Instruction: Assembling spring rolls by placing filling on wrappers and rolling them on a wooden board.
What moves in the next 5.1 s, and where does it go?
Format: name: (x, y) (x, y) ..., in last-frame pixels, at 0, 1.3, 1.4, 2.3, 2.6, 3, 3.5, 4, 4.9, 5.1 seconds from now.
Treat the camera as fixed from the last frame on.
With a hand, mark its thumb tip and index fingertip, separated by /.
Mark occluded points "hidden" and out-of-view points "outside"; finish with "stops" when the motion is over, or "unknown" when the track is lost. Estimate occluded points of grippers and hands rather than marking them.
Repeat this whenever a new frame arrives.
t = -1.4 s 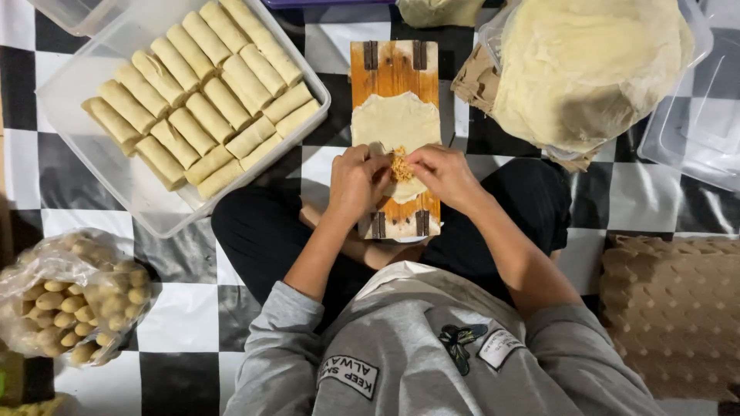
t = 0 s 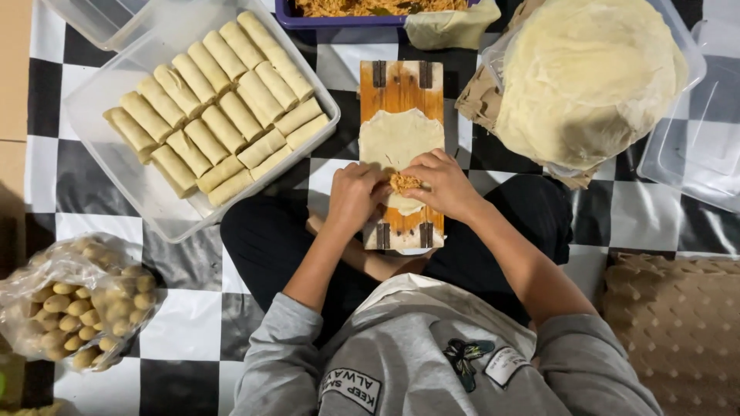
pale wrapper made into a spring roll: (401, 155) (406, 147) (404, 144) (404, 146) (402, 145) (399, 143) (386, 143) stops
left hand: (392, 189)/(386, 179) (393, 187)/(393, 183) (394, 185)/(390, 183) (418, 197)/(418, 169) (419, 200)/(424, 168) (414, 183)/(420, 170) (405, 186)/(422, 159) (405, 191)/(388, 154) (386, 168)/(384, 149) (387, 171)/(387, 151)
right hand: (404, 194)/(404, 176) (424, 184)/(415, 182) (424, 176)/(415, 173) (419, 172)/(421, 166) (434, 164)/(433, 148) (429, 218)/(434, 197) (409, 220)/(428, 190) (433, 208)/(444, 180) (370, 135)/(379, 117) (380, 131)/(385, 107)

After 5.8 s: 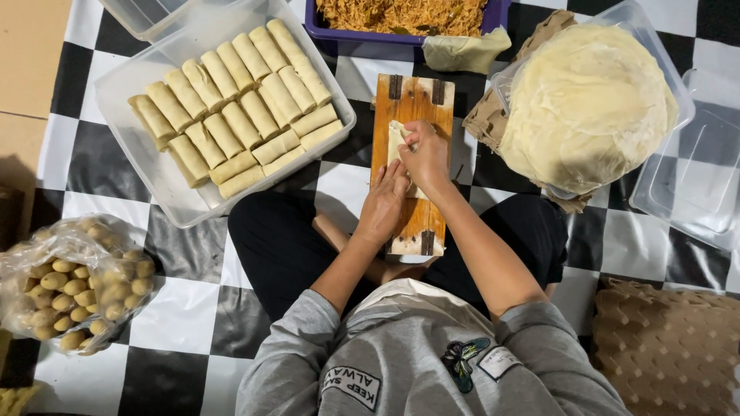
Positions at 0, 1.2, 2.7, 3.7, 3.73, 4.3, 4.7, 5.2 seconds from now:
pale wrapper made into a spring roll: (402, 159) (418, 155) (428, 136) (423, 155) (420, 161) (410, 164) (404, 160) (402, 169)
left hand: (404, 187)/(406, 180) (413, 181)/(409, 176) (415, 150)/(415, 126) (412, 145)/(410, 144) (412, 149)/(409, 145) (405, 172)/(411, 151) (403, 166)/(400, 157) (399, 171)/(400, 161)
right hand: (401, 149)/(405, 130) (432, 182)/(429, 180) (433, 151)/(438, 141) (433, 149)/(430, 143) (430, 155)/(430, 149) (409, 173)/(411, 158) (403, 175)/(409, 152) (410, 177)/(406, 157)

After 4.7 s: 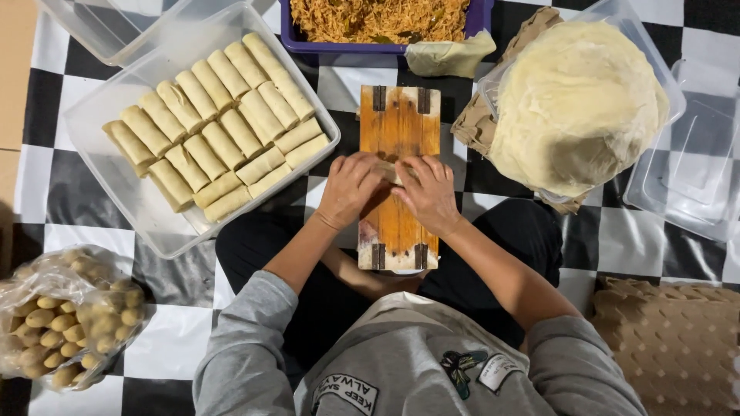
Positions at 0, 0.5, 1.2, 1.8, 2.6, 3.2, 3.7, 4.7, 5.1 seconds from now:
pale wrapper made into a spring roll: (390, 172) (389, 180) (365, 208) (237, 122) (247, 112) stops
thin round pale wrapper: hidden hidden hidden hidden hidden (570, 88) (568, 94) (580, 103) (556, 108)
left hand: (389, 178)/(386, 169) (386, 182)/(386, 172) (368, 207)/(359, 197) (232, 114)/(230, 118) (251, 113)/(237, 92) (526, 91)/(525, 84) (546, 27)/(542, 26) (576, 46)/(580, 51) (539, 26)/(543, 22)
right hand: (390, 186)/(395, 163) (397, 188)/(393, 168) (371, 221)/(368, 202) (375, 220)/(367, 208) (450, 210)/(450, 202) (623, 42)/(619, 38) (598, 28)/(599, 17) (614, 62)/(636, 32) (614, 68)/(615, 59)

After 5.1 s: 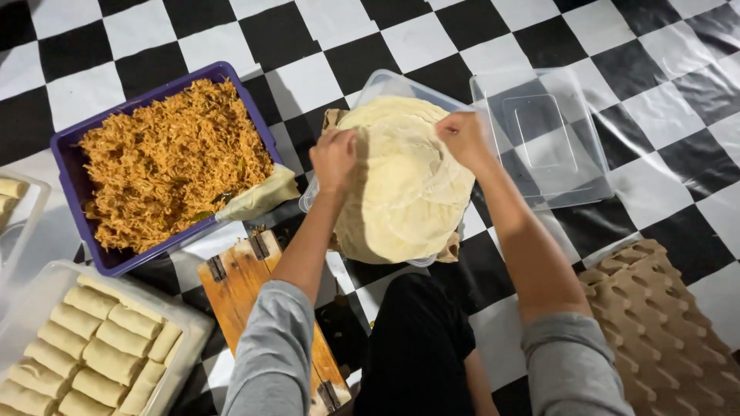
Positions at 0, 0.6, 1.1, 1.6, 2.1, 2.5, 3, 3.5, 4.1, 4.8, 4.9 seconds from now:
thin round pale wrapper: (409, 191) (408, 183) (401, 190) (401, 205) (395, 225) (391, 254) (320, 382) outside (311, 407) (252, 272) (260, 285)
left hand: (356, 140)/(357, 136) (406, 139)/(405, 138) (393, 142)/(390, 138) (387, 174)/(386, 170) (398, 205)/(384, 170) (363, 254)/(370, 244) (312, 334)/(311, 343) (299, 382)/(307, 405) (278, 415)/(275, 398) (227, 296)/(233, 283) (241, 317)/(251, 306)
right hand: (439, 134)/(434, 129) (425, 140)/(426, 139) (411, 140)/(414, 144) (396, 170)/(402, 151) (387, 205)/(388, 205) (380, 274)/(377, 267) (342, 324)/(335, 324) (327, 396)/(327, 388) (343, 390)/(348, 373) (288, 269)/(275, 266) (306, 283)/(292, 283)

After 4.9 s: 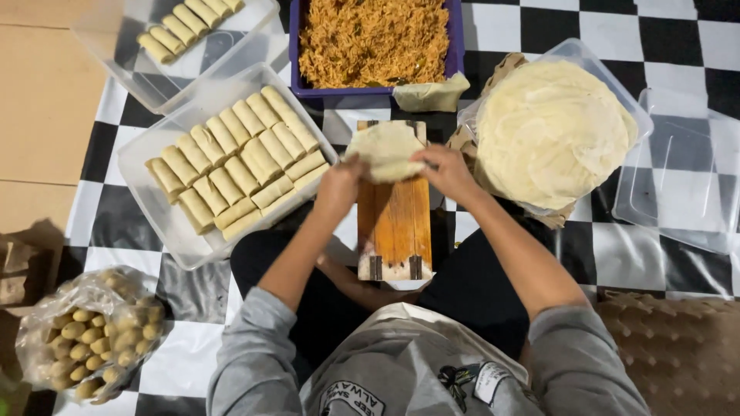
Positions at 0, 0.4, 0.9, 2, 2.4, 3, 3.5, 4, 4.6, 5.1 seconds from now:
thin round pale wrapper: (386, 151) (389, 177) (392, 177) (409, 193) (410, 202) (404, 196) (402, 212) stops
left hand: (356, 172)/(365, 168) (369, 209)/(374, 199) (372, 213)/(379, 200) (417, 250)/(419, 237) (434, 255)/(437, 247) (426, 250)/(430, 243) (369, 196)/(369, 180) (361, 190)/(363, 177) stops
right hand: (419, 168)/(411, 161) (425, 209)/(411, 191) (415, 211)/(408, 209) (448, 213)/(453, 210) (446, 215)/(449, 214) (438, 222)/(443, 219) (395, 91)/(391, 88) (355, 62)/(347, 60) (336, 74)/(334, 61) (339, 70)/(332, 69)

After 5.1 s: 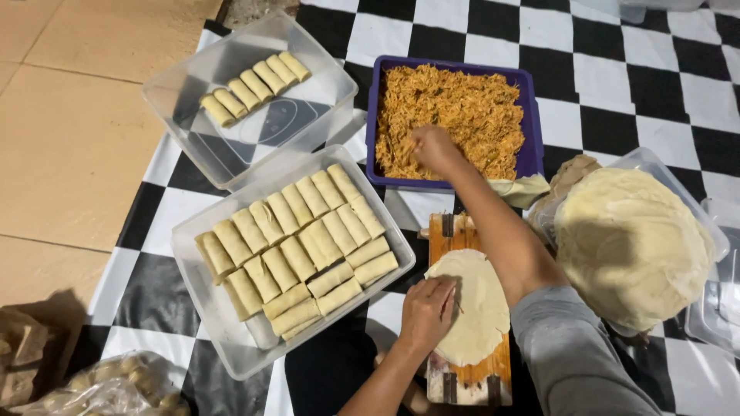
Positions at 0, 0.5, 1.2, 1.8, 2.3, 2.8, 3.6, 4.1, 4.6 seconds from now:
portion of shredded orange filling: hidden (419, 139) (490, 190) (488, 333) (494, 337) (502, 336) (489, 336) stops
left hand: (451, 294)/(454, 280) (451, 294)/(453, 280) (440, 302)/(440, 294) (489, 344)/(486, 322) (497, 343)/(492, 336) (488, 350)/(489, 328) (485, 350)/(479, 336) (478, 341)/(478, 331) (479, 350)/(482, 329)
right hand: (421, 152)/(412, 150) (422, 139)/(416, 134) (494, 198)/(500, 175) (495, 333)/(488, 328) (504, 341)/(499, 334) (527, 174)/(527, 178) (495, 349)/(495, 337) (516, 342)/(506, 334) (505, 346)/(498, 337)

